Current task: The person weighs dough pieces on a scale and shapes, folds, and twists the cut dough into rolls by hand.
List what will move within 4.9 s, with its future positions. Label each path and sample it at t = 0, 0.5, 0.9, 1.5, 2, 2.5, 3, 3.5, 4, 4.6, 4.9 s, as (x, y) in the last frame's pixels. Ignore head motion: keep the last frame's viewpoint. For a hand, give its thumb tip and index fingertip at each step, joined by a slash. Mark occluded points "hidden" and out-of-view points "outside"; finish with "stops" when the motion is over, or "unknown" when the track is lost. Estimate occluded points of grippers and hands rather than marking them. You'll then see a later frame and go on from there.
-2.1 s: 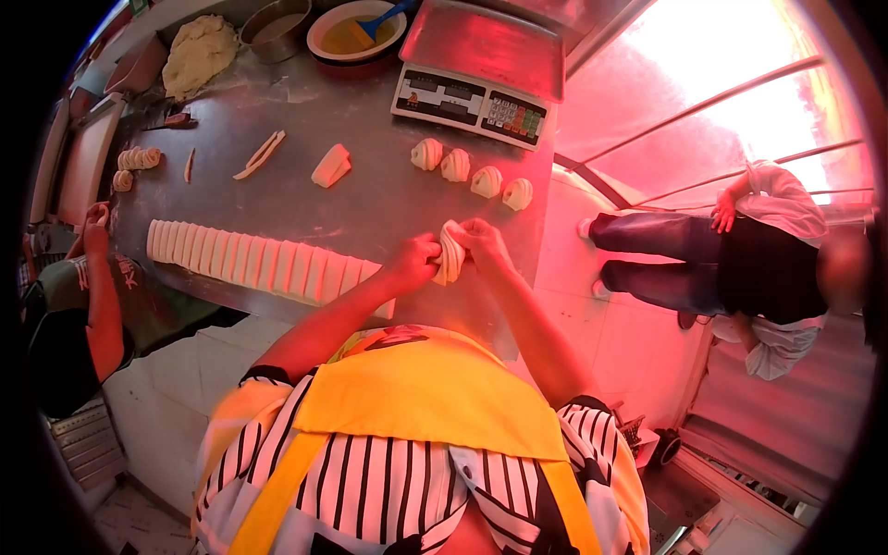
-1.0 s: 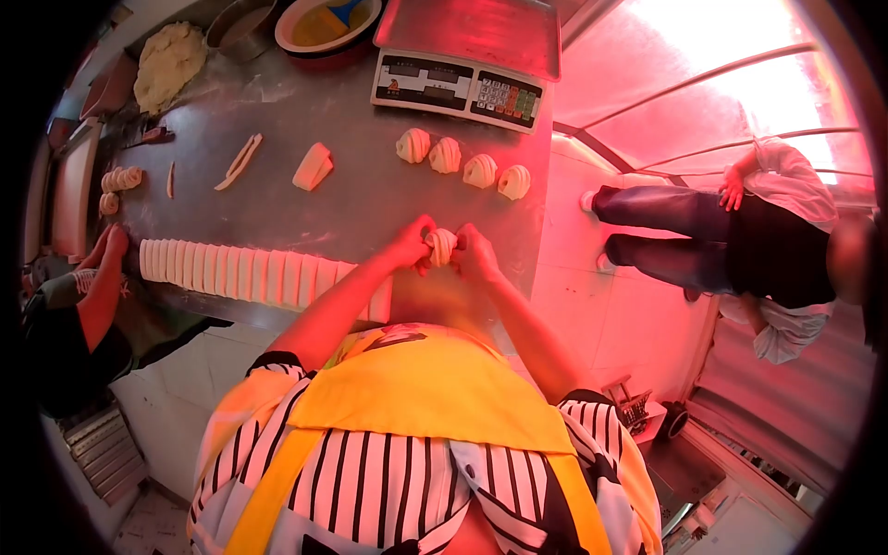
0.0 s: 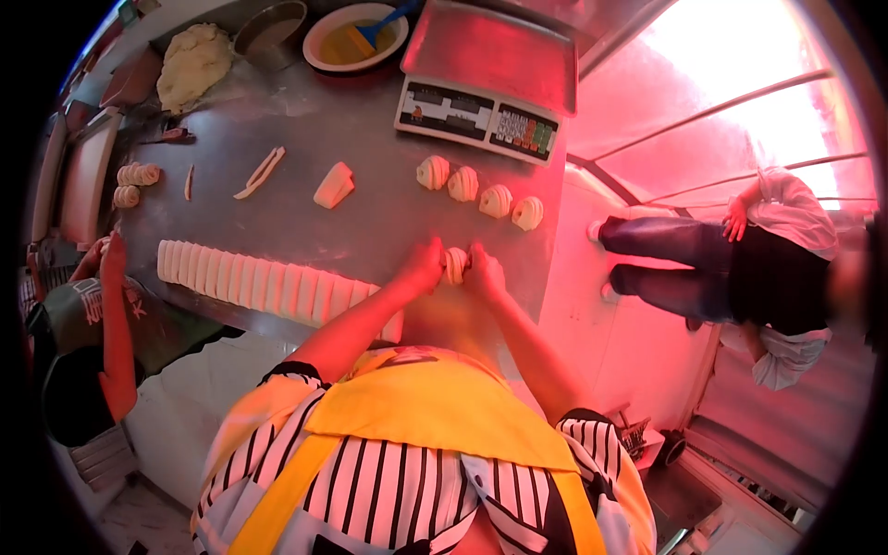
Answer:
twisted dough roll: (455, 265) (404, 165) stops
folded dough piece: (333, 185) (333, 185) (333, 185) (392, 218) (465, 267) (468, 266) (465, 265) (456, 264) (435, 261) stops
thin dough strip: (262, 175) (262, 175) (262, 175) (262, 175) (262, 175) (262, 175) (262, 175) (262, 175) (262, 171) (339, 234) (339, 234)
thin dough strip: (259, 168) (259, 168) (259, 168) (259, 168) (259, 168) (259, 168) (259, 168) (259, 168) (260, 167) (263, 165) (301, 164)
left hand: (437, 258)/(438, 253) (390, 163)/(389, 156) (325, 184)/(320, 163) (385, 235)/(388, 214) (458, 285)/(472, 258) (434, 261)/(432, 259) (432, 263)/(434, 254) (412, 257)/(411, 247) (264, 176)/(258, 180) (258, 174)/(255, 171) (296, 172)/(293, 170)
right hand: (464, 265)/(469, 261) (443, 260)/(441, 259) (367, 183)/(378, 181) (400, 223)/(409, 213) (460, 282)/(472, 252) (490, 270)/(491, 258) (481, 280)/(485, 256) (471, 284)/(480, 254) (456, 277)/(458, 252) (413, 265)/(407, 246) (420, 260)/(417, 236)

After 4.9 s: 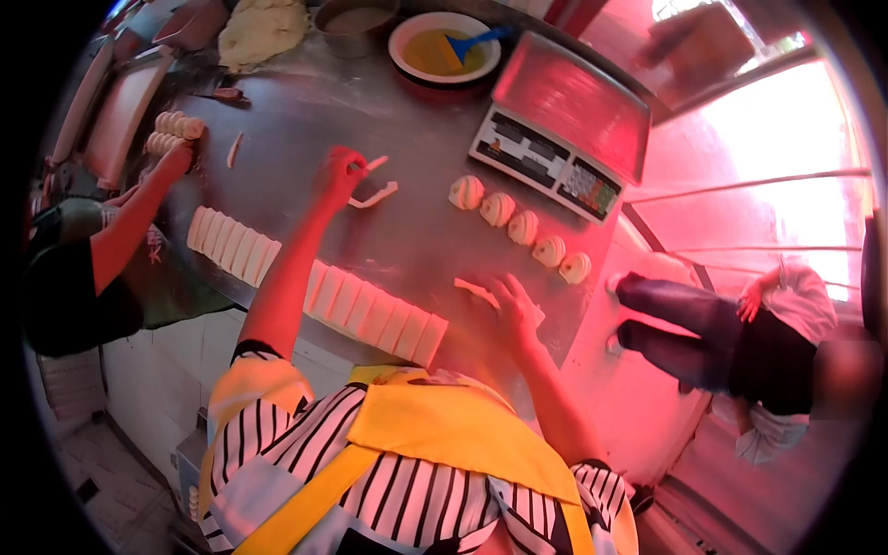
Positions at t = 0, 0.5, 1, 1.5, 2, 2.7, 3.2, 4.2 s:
folded dough piece: (494, 298) (494, 298) (494, 298) (494, 298) (494, 298) (494, 298) (528, 312) (532, 313)
thin dough strip: (369, 166) (370, 197) (407, 227) (386, 210) stops
left hand: (362, 174)/(359, 170) (365, 209)/(369, 197) (402, 226)/(403, 219) (402, 217)/(407, 201) (473, 294)/(475, 287) (475, 292)/(474, 289) (468, 286)/(471, 283) (492, 300)/(483, 291)
right hand: (481, 299)/(484, 276) (464, 292)/(466, 271) (413, 235)/(415, 228) (456, 250)/(459, 251) (497, 289)/(496, 284) (489, 295)/(492, 294) (486, 294)/(489, 291) (491, 308)/(491, 297)

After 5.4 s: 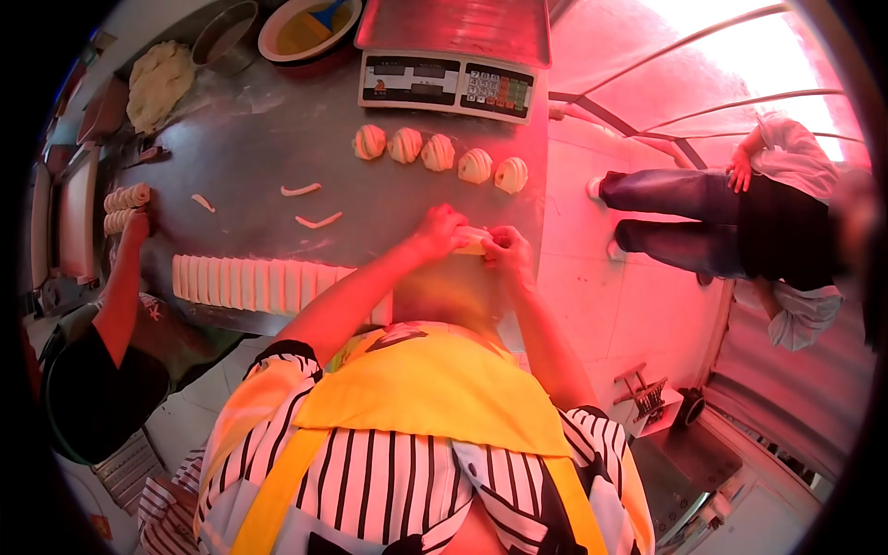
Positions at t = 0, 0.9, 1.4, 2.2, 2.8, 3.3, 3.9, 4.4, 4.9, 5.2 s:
folded dough piece: (472, 241) (463, 249) (456, 240) (458, 224) (462, 232) (454, 210) (459, 235) (458, 223) stops
left hand: (462, 244)/(462, 224) (472, 265)/(467, 252) (459, 254)/(461, 228) (447, 222)/(447, 219) (448, 241)/(454, 232) (462, 212)/(464, 195) (453, 226)/(457, 217) (452, 216)/(453, 214) (452, 228)/(453, 208) (438, 217)/(443, 206)
right hand: (483, 242)/(487, 237) (485, 245)/(482, 242) (477, 228)/(478, 227) (467, 245)/(470, 220) (472, 240)/(475, 214) (473, 221)/(464, 210) (476, 230)/(472, 218) (470, 242)/(473, 219) (482, 217)/(475, 212) (470, 224)/(469, 209)

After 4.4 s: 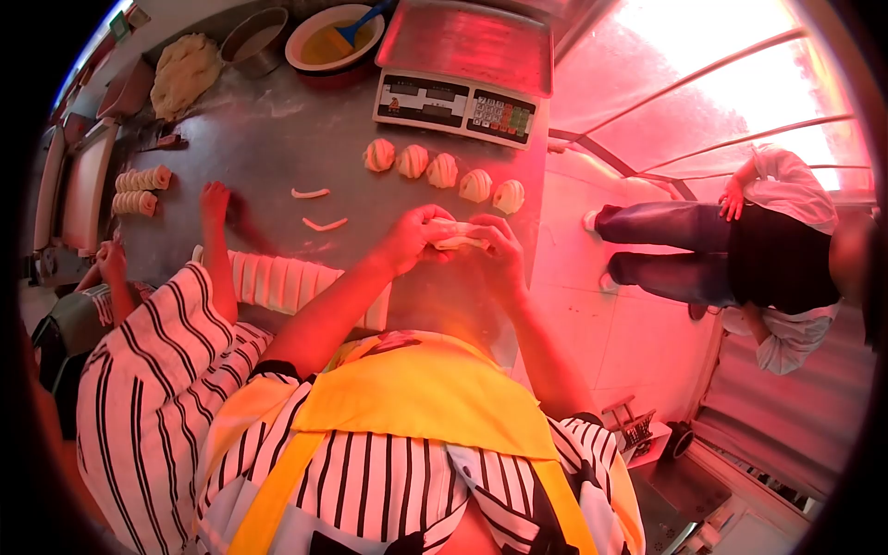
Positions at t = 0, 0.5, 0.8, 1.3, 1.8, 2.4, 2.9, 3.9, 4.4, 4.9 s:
folded dough piece: (457, 234) (456, 232) (454, 234) (452, 245) (443, 238) (454, 246) (450, 243) (442, 259) (443, 262) (417, 240)
left hand: (452, 224)/(453, 224) (452, 236)/(453, 217) (440, 225)/(445, 216) (440, 237)/(445, 233) (438, 226)/(439, 222) (448, 264)/(451, 261) (439, 239)/(444, 230) (433, 260)/(430, 248) (429, 259)/(424, 248) (395, 236)/(393, 224)
right hand: (467, 251)/(471, 230) (480, 226)/(474, 222) (469, 234)/(468, 221) (469, 247)/(469, 238) (468, 263)/(458, 243) (461, 227)/(458, 230) (458, 232)/(445, 244) (451, 262)/(459, 256) (455, 261)/(463, 255) (443, 252)/(445, 248)

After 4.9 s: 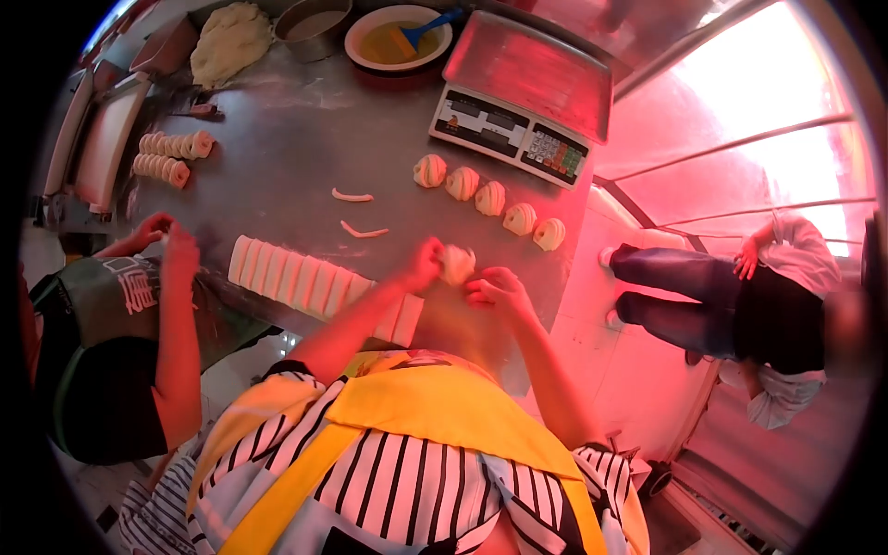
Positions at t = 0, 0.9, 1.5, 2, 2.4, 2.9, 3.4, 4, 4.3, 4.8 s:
folded dough piece: (457, 264) (388, 168) (452, 243) (504, 279) (513, 272) (516, 272) (506, 274) (492, 275) stops
left hand: (436, 256)/(435, 244) (385, 183)/(382, 146) (454, 252)/(450, 220) (479, 266)/(496, 253) (485, 259)/(499, 247) (490, 264)/(501, 246) (483, 266)/(494, 246) (481, 276)/(482, 266) stops
right hand: (484, 281)/(485, 276) (428, 278)/(433, 268) (475, 257)/(470, 245) (505, 275)/(509, 251) (523, 270)/(527, 253) (521, 263)/(528, 251) (513, 262)/(515, 260) (499, 272)/(499, 270) stops

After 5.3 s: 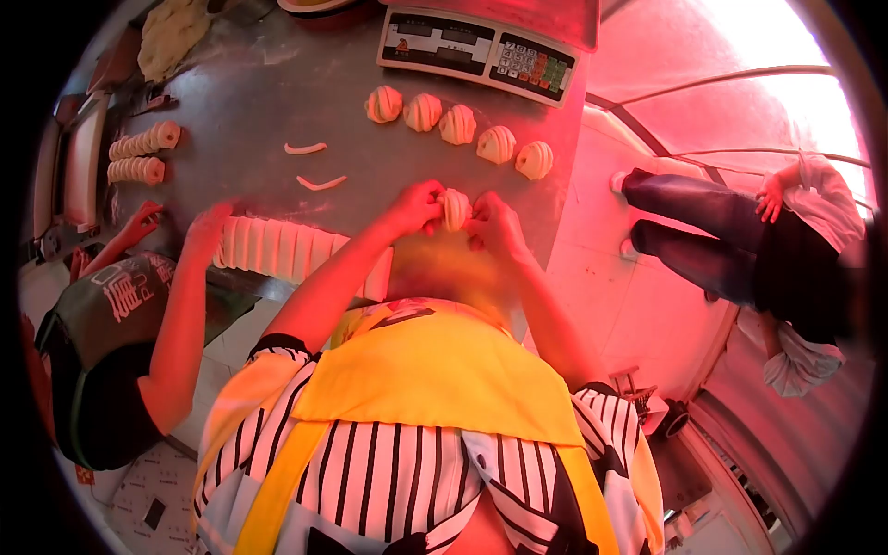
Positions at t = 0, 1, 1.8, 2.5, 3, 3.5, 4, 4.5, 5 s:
folded dough piece: (455, 210) (454, 206) (453, 204) (350, 102) (343, 104) stops
cut dough slice: (377, 276) (377, 276) (377, 276) (377, 276) (393, 270) (463, 237) (445, 231) (448, 236) (462, 231)
left hand: (446, 208)/(444, 200) (445, 209)/(442, 195) (440, 202)/(433, 188) (327, 105)/(334, 85) (360, 210)/(390, 234) (415, 221)/(435, 216) (428, 217)/(430, 216) (439, 225)/(441, 217) (451, 229)/(457, 215)
right hand: (467, 220)/(475, 214) (466, 207)/(474, 208) (469, 205)/(476, 206) (391, 257)/(393, 232) (401, 277)/(404, 247) (480, 244)/(479, 232) (466, 254)/(465, 233) (460, 258)/(456, 234) (469, 215)/(453, 217)

